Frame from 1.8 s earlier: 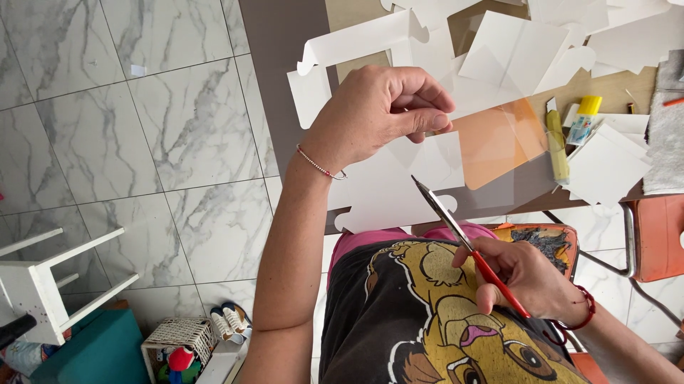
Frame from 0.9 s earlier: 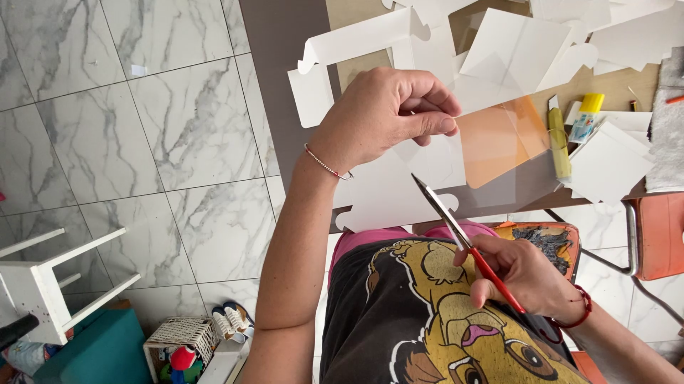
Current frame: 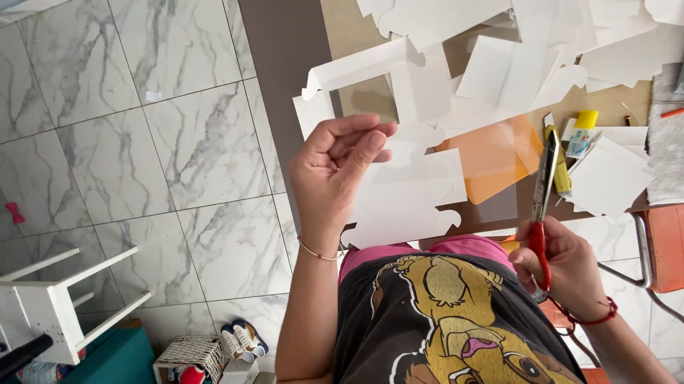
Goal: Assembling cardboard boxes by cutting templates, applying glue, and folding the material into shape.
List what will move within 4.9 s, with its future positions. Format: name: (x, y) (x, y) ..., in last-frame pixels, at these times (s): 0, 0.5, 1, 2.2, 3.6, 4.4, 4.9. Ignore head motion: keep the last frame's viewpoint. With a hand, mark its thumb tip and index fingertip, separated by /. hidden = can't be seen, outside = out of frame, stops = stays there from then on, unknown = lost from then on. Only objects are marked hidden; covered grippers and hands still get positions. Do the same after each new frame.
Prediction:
red-handled scissors: (539, 219) (523, 201) (492, 221) (473, 228) (493, 214) (528, 170) (498, 165)
clear plastic sheet: (449, 117) (428, 131) (419, 127) (405, 130) (439, 137) (434, 146) (361, 105)
left hand: (378, 138)/(374, 124) (417, 170)/(385, 170) (427, 175)/(381, 135) (428, 180)/(385, 137) (457, 196)/(420, 149) (443, 194)/(413, 149) (339, 126)/(332, 117)
right hand: (510, 252)/(520, 246) (507, 248)/(488, 233) (498, 283)/(459, 251) (437, 265)/(451, 251) (457, 233)/(460, 236) (480, 192)/(497, 184) (500, 194)/(506, 170)

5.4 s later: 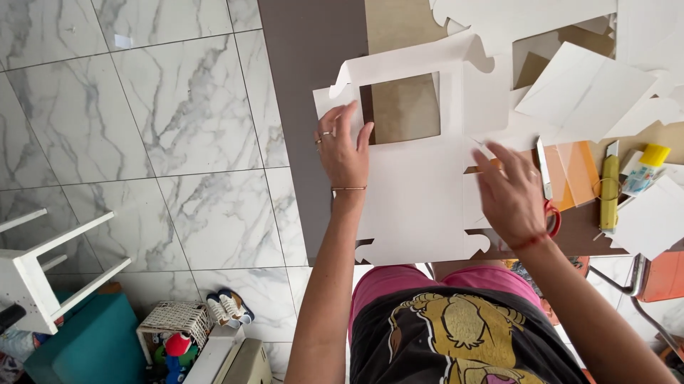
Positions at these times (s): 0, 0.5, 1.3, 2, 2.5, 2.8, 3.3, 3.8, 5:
left hand: (373, 123)/(354, 103) (376, 136)/(368, 111) (377, 139)/(358, 105) (391, 138)/(366, 114) (372, 132)/(363, 113) (373, 131)/(360, 114) (371, 133)/(358, 100) (362, 131)/(359, 99) (363, 132)/(359, 100)
right hand: (482, 170)/(472, 153) (451, 138)/(440, 113) (438, 138)/(443, 110) (441, 139)/(443, 117) (440, 138)/(439, 119) (435, 142)/(441, 115) (433, 140)/(441, 108) (450, 130)/(442, 108) (460, 130)/(441, 110)

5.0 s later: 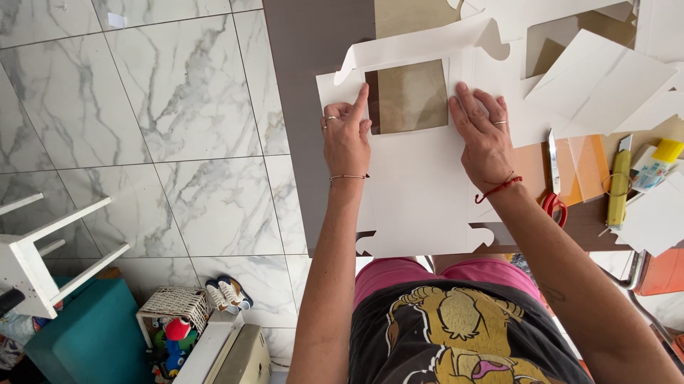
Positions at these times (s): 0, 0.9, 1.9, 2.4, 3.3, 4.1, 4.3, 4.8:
clear plastic sheet: (406, 99) (408, 97) (408, 200) (403, 198) stops
small white eraser: (643, 158) (643, 158) (653, 160) (555, 152) (375, 139) (372, 138) (419, 131) (456, 127)
left hand: (367, 122)/(364, 88) (365, 121)/(363, 90) (381, 212)/(360, 186) (373, 155)/(350, 128) (368, 155)/(361, 128) stops
right hand: (469, 121)/(450, 100) (468, 122)/(452, 101) (648, 162)/(658, 152) (532, 158)/(541, 144) (375, 141)/(380, 137) (374, 139)/(380, 143) (420, 132)/(427, 137) (457, 128)/(462, 135)

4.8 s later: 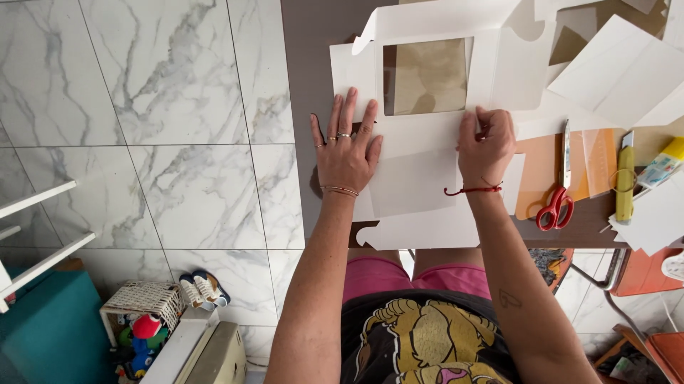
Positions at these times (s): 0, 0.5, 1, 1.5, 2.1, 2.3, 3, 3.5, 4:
small white eraser: (471, 111) (483, 53) (474, 36) (476, 37) (471, 57) (469, 64) (464, 85) (377, 41) (486, 36)
right hand: (472, 113)/(477, 120) (484, 57)/(488, 60) (481, 46)/(491, 53) (478, 42)/(484, 45) (482, 63)/(498, 80) (475, 66)/(485, 81) (465, 89)/(467, 97) (380, 45)/(381, 45) (485, 38)/(482, 40)

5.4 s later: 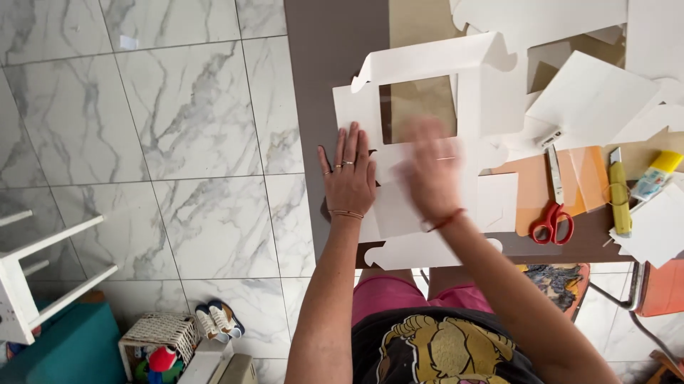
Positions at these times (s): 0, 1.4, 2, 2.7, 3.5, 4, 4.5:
clear plastic sheet: (401, 208) (401, 208) (401, 208) (401, 208) (401, 208) (422, 208) (406, 219)
small glue bottle: (651, 182) (651, 182) (652, 175) (520, 260) (557, 226) (541, 217) (415, 146)
yellow glue cap: (668, 161) (668, 161) (662, 157) (495, 248) (470, 240) (466, 236) (466, 236)
left hand: (373, 161)/(365, 130) (374, 157)/(367, 129) (369, 171)/(376, 145) (487, 220)/(478, 245) (473, 258)/(472, 225) (405, 204)/(398, 190) (394, 210)/(382, 200)
right hand: (405, 161)/(409, 128) (490, 168)/(496, 161) (641, 179)/(672, 180) (512, 275)/(513, 249) (544, 227)/(550, 214) (537, 217)/(534, 209) (407, 149)/(417, 138)

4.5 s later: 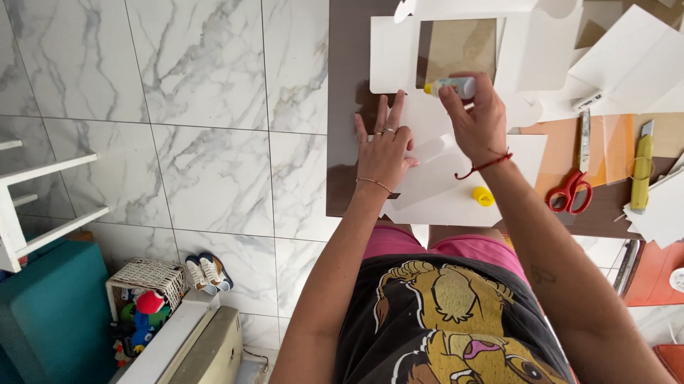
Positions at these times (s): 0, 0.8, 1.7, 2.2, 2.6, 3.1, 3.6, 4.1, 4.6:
small glue bottle: (453, 87) (416, 55) (416, 61) (415, 47) (417, 30) (436, 4) (489, 2) (522, 23) (528, 15)
right hand: (445, 88)/(457, 78) (414, 62)/(419, 57) (421, 71)/(420, 58) (422, 55)/(420, 47) (425, 41)/(422, 33) (435, 14)/(443, 10) (491, 11)/outside (521, 31)/(530, 19) (523, 23)/(533, 13)

